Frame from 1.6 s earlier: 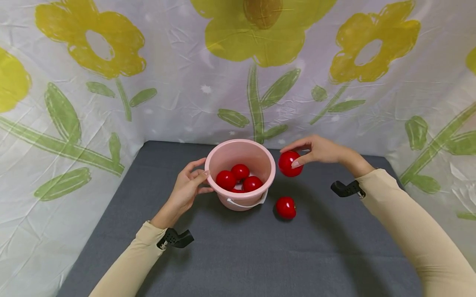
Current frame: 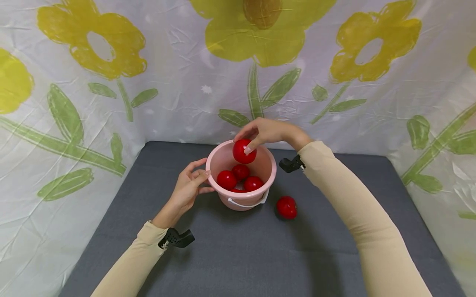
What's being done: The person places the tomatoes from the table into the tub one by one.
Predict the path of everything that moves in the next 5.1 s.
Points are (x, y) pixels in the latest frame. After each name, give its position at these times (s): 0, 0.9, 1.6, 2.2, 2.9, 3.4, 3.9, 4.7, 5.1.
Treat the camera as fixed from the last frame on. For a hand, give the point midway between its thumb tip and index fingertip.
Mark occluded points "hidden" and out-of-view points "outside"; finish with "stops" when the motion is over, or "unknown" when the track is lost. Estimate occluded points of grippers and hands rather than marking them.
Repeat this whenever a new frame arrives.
red tomato: (244, 151) (240, 163) (249, 187) stops
red tomato: (286, 208) (286, 208) (286, 208) (286, 208) (286, 208) (286, 208) (287, 208) (287, 203) (292, 188)
right hand: (235, 145) (231, 156) (236, 148) (262, 144) (282, 162) (283, 186) (283, 201) (282, 199) (287, 184)

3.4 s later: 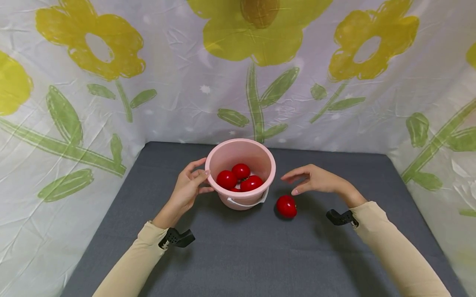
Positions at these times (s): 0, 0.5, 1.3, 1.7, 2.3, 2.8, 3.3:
red tomato: (286, 206) (287, 207) (287, 203) (291, 187) (285, 162) (268, 154) (250, 154)
right hand: (282, 185) (282, 200) (282, 198) (287, 183) (281, 158) (263, 150) (245, 150)

